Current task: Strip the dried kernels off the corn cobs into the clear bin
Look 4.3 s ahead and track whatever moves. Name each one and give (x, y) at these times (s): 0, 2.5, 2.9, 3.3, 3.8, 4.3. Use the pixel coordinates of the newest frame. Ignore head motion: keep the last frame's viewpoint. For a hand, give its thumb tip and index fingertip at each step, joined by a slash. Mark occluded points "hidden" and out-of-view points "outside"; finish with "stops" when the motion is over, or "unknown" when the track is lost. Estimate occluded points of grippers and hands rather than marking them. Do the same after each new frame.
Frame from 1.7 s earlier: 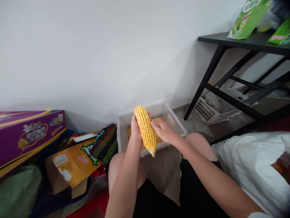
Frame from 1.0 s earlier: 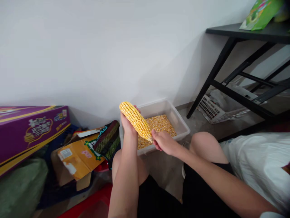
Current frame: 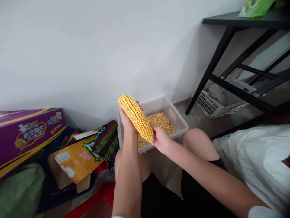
dried yellow corn cob: (136, 118) (144, 120) (144, 120) (137, 122) (134, 119) (138, 120)
left hand: (122, 104)/(133, 102) (134, 109)/(134, 110) (136, 108)/(136, 110) (129, 109)/(130, 111) (140, 114)/(134, 107) (146, 115)/(142, 112)

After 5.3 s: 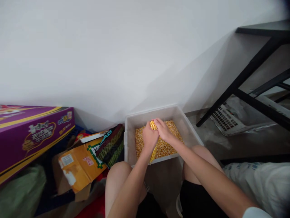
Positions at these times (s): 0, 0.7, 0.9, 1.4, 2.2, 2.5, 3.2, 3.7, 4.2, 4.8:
dried yellow corn cob: (153, 138) (157, 137) (155, 133) (149, 137) (146, 141) (148, 139) (146, 140) (147, 139) (145, 140) (146, 142)
left hand: (157, 126)/(156, 125) (164, 128)/(160, 124) (164, 132)/(160, 125) (161, 138)/(160, 131) (159, 142)/(158, 133) (160, 142)/(159, 132) (158, 143)/(160, 133) (159, 142)/(159, 132) (158, 143)/(159, 132) (159, 144)/(162, 136)
right hand: (155, 120)/(152, 123) (159, 120)/(155, 122) (161, 124)/(157, 122) (167, 134)/(167, 133) (165, 134)/(165, 136) (166, 133)/(163, 135) (163, 137)/(161, 137) (163, 134)/(161, 134) (162, 136)/(162, 137) (164, 139)/(164, 139)

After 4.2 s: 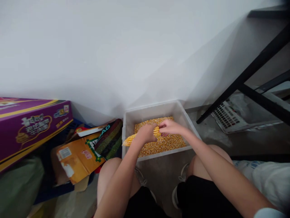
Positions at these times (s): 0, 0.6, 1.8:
dried yellow corn cob: (142, 136) (143, 138) (152, 131)

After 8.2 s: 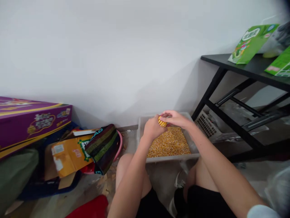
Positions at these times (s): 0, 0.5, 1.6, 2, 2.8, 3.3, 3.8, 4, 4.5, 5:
dried yellow corn cob: (157, 127) (158, 128) (153, 131) (152, 132) (150, 129) (154, 128) (154, 128) (155, 129) (150, 133) (146, 133)
left hand: (166, 128)/(161, 120) (166, 131)/(161, 124) (166, 131)/(166, 123) (165, 135)/(164, 125) (161, 133)/(161, 123) (163, 133)/(166, 124) (164, 132)/(168, 121) (165, 133)/(168, 121) (160, 135)/(160, 122) (158, 136)/(162, 129)
right hand: (160, 119)/(159, 118) (163, 121)/(162, 124) (170, 125)/(169, 125) (169, 125)/(166, 125) (163, 122)/(162, 122) (167, 126)/(166, 125) (169, 123)/(165, 121) (169, 123)/(165, 121) (164, 125)/(159, 123) (164, 129)/(162, 127)

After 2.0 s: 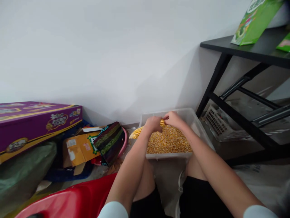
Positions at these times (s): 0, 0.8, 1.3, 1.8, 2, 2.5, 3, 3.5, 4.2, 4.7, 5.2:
dried yellow corn cob: (148, 129) (147, 127) (152, 125) (152, 125) (152, 126) (146, 130) (143, 130) (144, 127) (149, 123) (153, 123) (155, 120)
left hand: (161, 132)/(161, 122) (158, 130)/(159, 120) (161, 130)/(165, 121) (162, 129)/(166, 118) (162, 130)/(166, 118) (156, 132)/(158, 119) (154, 134)/(160, 126) (155, 131)/(159, 125) (159, 125)/(162, 118) (161, 124)/(163, 119) (162, 122)/(163, 117)
right hand: (165, 122)/(163, 122) (160, 119)/(160, 119) (164, 123)/(164, 122) (166, 120)/(163, 118) (165, 120)/(163, 118) (159, 122)/(156, 120) (160, 126)/(159, 125) (161, 125)/(160, 123) (160, 117)/(161, 116) (163, 115)/(163, 118) (161, 115)/(159, 116)

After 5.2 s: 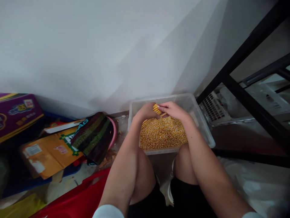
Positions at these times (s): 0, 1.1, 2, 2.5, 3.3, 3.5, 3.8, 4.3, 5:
left hand: (158, 117)/(159, 109) (163, 115)/(160, 105) (160, 112)/(159, 103) (159, 113)/(157, 105) (157, 118)/(156, 113) (159, 117)/(158, 111) (158, 115)/(159, 110) (156, 118)/(155, 115) (156, 117)/(155, 115)
right hand: (158, 108)/(154, 108) (161, 99)/(158, 107) (161, 100)/(155, 101) (156, 99)/(153, 103) (157, 104)/(157, 109) unknown

